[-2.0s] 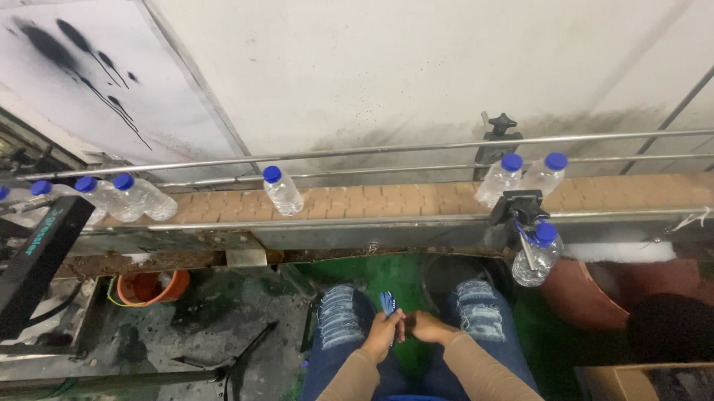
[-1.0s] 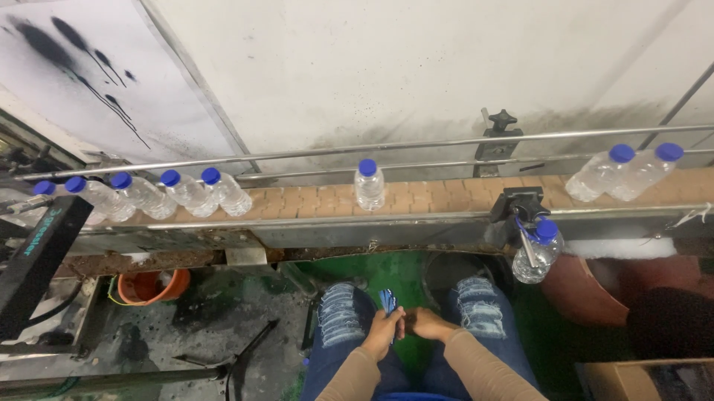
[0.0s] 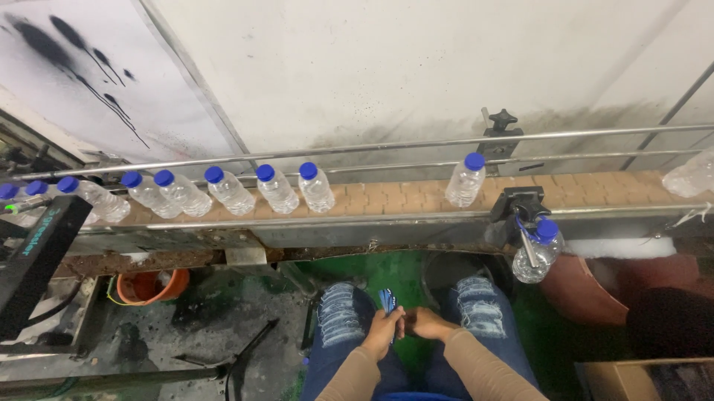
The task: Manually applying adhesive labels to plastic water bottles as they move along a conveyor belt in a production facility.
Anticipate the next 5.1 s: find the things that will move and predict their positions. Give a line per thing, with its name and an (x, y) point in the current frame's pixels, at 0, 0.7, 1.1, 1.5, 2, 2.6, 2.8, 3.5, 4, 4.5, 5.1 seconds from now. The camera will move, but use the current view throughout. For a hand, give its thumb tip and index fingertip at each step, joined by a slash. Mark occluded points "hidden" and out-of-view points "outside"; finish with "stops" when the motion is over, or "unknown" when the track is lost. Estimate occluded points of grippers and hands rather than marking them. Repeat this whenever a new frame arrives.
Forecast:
stack of blue labels: (388, 302) (396, 308) (404, 319) (387, 307) (378, 305) (398, 316) (394, 315) (377, 306) (391, 310) (393, 311) (372, 306)
blue bottle label: hidden (382, 182) (408, 186) (471, 199) (471, 199) (471, 199) (471, 199) (471, 199) (471, 199) hidden hidden
blue bottle label: hidden hidden hidden hidden (386, 281) (401, 177) (431, 191) (659, 195) stops
blue bottle label: hidden hidden hidden hidden hidden hidden hidden (387, 295) (397, 169) (452, 195) (515, 198)
left hand: (401, 307)/(404, 316) (406, 320)/(410, 310) (414, 318)/(415, 316) (401, 304)/(401, 304) (383, 294)/(392, 297) (408, 313)/(414, 314) (405, 311)/(408, 313) (384, 294)/(397, 300) (394, 303)/(405, 300) (402, 308)/(404, 309) (384, 294)/(388, 296)
right hand: (402, 326)/(400, 335) (381, 178)/(384, 171) (420, 190)/(408, 174) (412, 210)/(406, 190) (391, 267)/(389, 271) (423, 179)/(403, 171) (434, 194)/(429, 178) (392, 286)/(390, 290) (401, 172)/(411, 163) (455, 197)/(440, 166) (390, 294)/(387, 299)

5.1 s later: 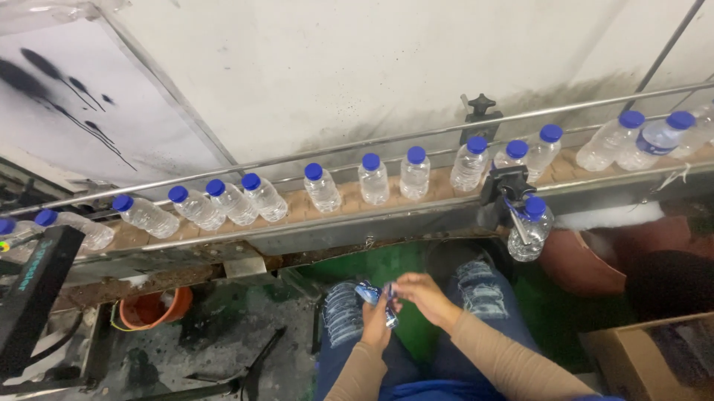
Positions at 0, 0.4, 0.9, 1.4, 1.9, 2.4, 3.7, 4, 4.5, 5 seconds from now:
stack of blue labels: (377, 301) (393, 303) (391, 299) (377, 300) (389, 302) (399, 304) (392, 300) (393, 299) (392, 299) (375, 299)
blue bottle label: (495, 174) (564, 166) (564, 166) (564, 166) (564, 166) hidden hidden hidden hidden hidden
blue bottle label: (390, 292) (408, 148) (452, 174) (498, 166) (551, 157) (551, 157) hidden hidden hidden hidden
blue bottle label: hidden hidden hidden (391, 298) (403, 159) (442, 173) (583, 151) (583, 151) (583, 151) hidden
blue bottle label: hidden hidden hidden hidden hidden hidden (365, 159) (399, 156) (457, 170) hidden
left hand: (388, 288)/(392, 290) (401, 305)/(405, 291) (402, 296)/(404, 299) (387, 289)/(391, 290) (392, 303)/(401, 291) (409, 302)/(410, 300) (400, 294)/(403, 287) (403, 295)/(406, 298) (403, 296)/(407, 298) (385, 290)/(387, 290)
right hand: (393, 287)/(391, 292) (407, 157)/(410, 158) (451, 186)/(444, 155) (390, 299)/(391, 298) (400, 173)/(403, 177) (448, 176)/(426, 153) (388, 165)/(396, 173) (414, 163)/(408, 135) (457, 185)/(458, 151) (391, 297)/(393, 300)

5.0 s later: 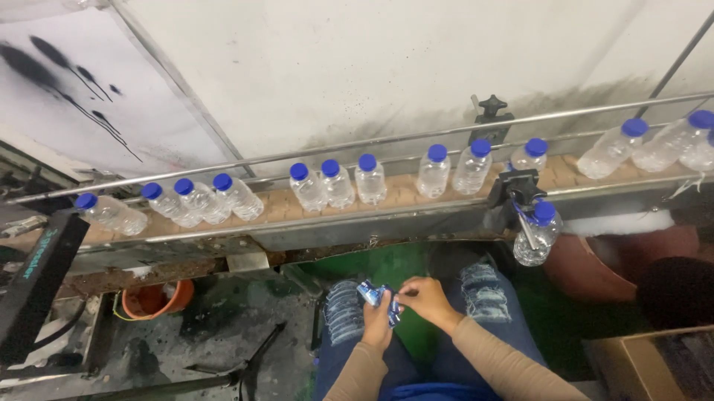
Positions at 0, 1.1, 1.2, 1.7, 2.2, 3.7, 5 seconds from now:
stack of blue labels: (377, 299) (404, 306) (398, 304) (382, 298) (396, 304) (395, 303) (388, 303)
blue bottle label: (395, 300) (469, 174) (472, 174) (472, 174) (472, 174) hidden hidden
blue bottle label: hidden hidden hidden (395, 296) (435, 148) (592, 159) (592, 159)
blue bottle label: hidden hidden hidden hidden hidden (442, 146) (610, 158)
left hand: (388, 290)/(390, 290) (414, 304)/(416, 303) (410, 302)/(410, 303) (391, 290)/(399, 292) (402, 303)/(410, 294) (396, 300)/(406, 292) (400, 294)/(403, 298)
right hand: (394, 298)/(396, 301) (473, 189)/(463, 150) (466, 184)/(462, 135) (392, 296)/(394, 295) (428, 158)/(434, 147) (436, 156)/(442, 159) (400, 303)/(400, 302)

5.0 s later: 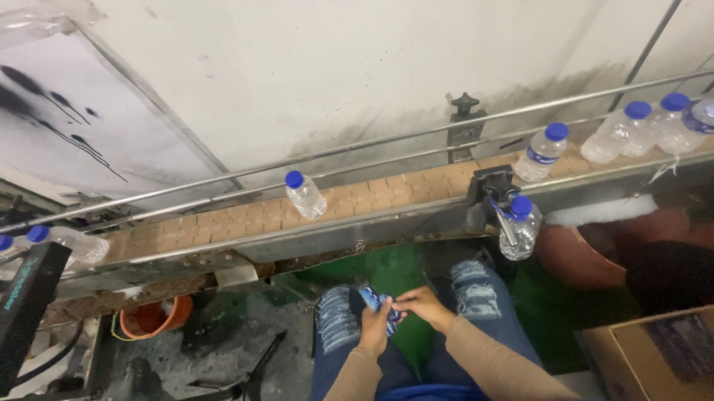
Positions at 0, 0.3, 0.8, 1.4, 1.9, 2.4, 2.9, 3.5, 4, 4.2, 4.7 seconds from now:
stack of blue labels: (379, 306) (384, 307) (387, 308) (394, 308) (396, 308) (396, 308) (391, 306) (391, 303) (389, 303) (378, 299) (371, 299)
blue bottle label: (394, 306) (408, 284) hidden hidden hidden hidden (402, 269) (333, 169) (375, 180) (393, 178) (442, 173)
left hand: (391, 297)/(395, 300) (394, 297)/(398, 301) (393, 312)/(401, 308) (404, 318)/(412, 324) (410, 313)/(416, 309) (412, 309)/(417, 312) (402, 301)/(403, 301) (401, 297)/(404, 300) (397, 295)/(400, 298) (387, 288)/(390, 293) (381, 287)/(384, 288)
right hand: (391, 306)/(391, 305) (414, 273)/(410, 274) (391, 349)/(381, 289) (394, 338)/(382, 295) (395, 340)/(383, 299) (395, 340)/(382, 298) (399, 283)/(391, 266) (311, 181)/(313, 177) (370, 194)/(355, 179) (356, 198)/(355, 185) (382, 295)/(385, 293)

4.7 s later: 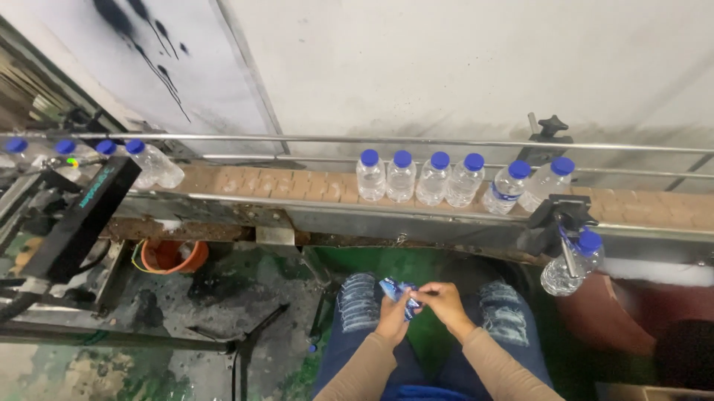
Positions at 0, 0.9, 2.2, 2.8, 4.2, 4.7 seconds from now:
stack of blue labels: (397, 296) (424, 312) (410, 305) (400, 299) (415, 304) (402, 299)
blue bottle label: (411, 293) (488, 171) hidden (698, 204) hidden hidden
blue bottle label: hidden hidden hidden (416, 301) (491, 191) (491, 191)
left hand: (410, 287)/(413, 289) (432, 314)/(440, 311) (423, 300)/(421, 306) (415, 295)/(421, 299) (425, 299)/(429, 303) (413, 290)/(422, 296)
right hand: (411, 294)/(413, 294) (498, 180)/(478, 163) (599, 161)/(600, 165) (423, 295)/(422, 303) (434, 243)/(433, 229) (428, 281)/(425, 293)

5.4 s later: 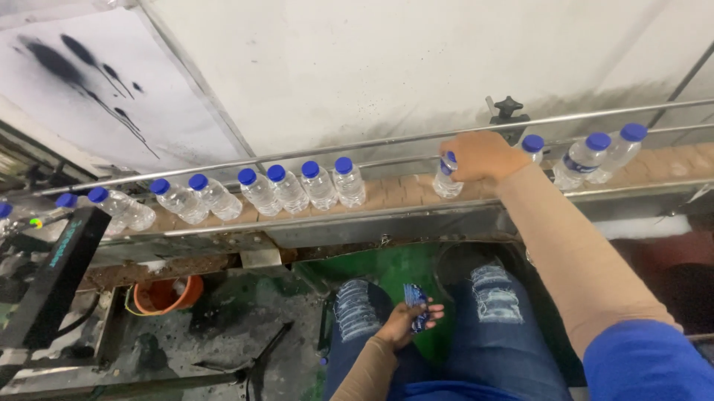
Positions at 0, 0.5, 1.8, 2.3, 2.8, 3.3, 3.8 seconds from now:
stack of blue labels: (417, 306) (402, 299) (417, 306) (397, 299) (400, 301) (412, 300) (409, 299)
blue bottle label: (448, 166) (687, 141) (687, 141) (687, 141) hidden hidden hidden
blue bottle label: hidden hidden (457, 169) (660, 150) stops
blue bottle label: hidden hidden hidden hidden (398, 216) (395, 174) hidden
left hand: (426, 305)/(433, 301) (412, 290)/(415, 295) (427, 302)/(429, 305) (405, 288)/(409, 295) (398, 291)/(411, 289) (419, 299)/(427, 303) (420, 297)/(418, 299)
right hand: (459, 174)/(450, 167) (405, 258)/(403, 231) (455, 177)/(436, 160) (410, 301)/(417, 290) (399, 212)/(405, 217) (402, 173)/(377, 165) (418, 188)/(417, 163)

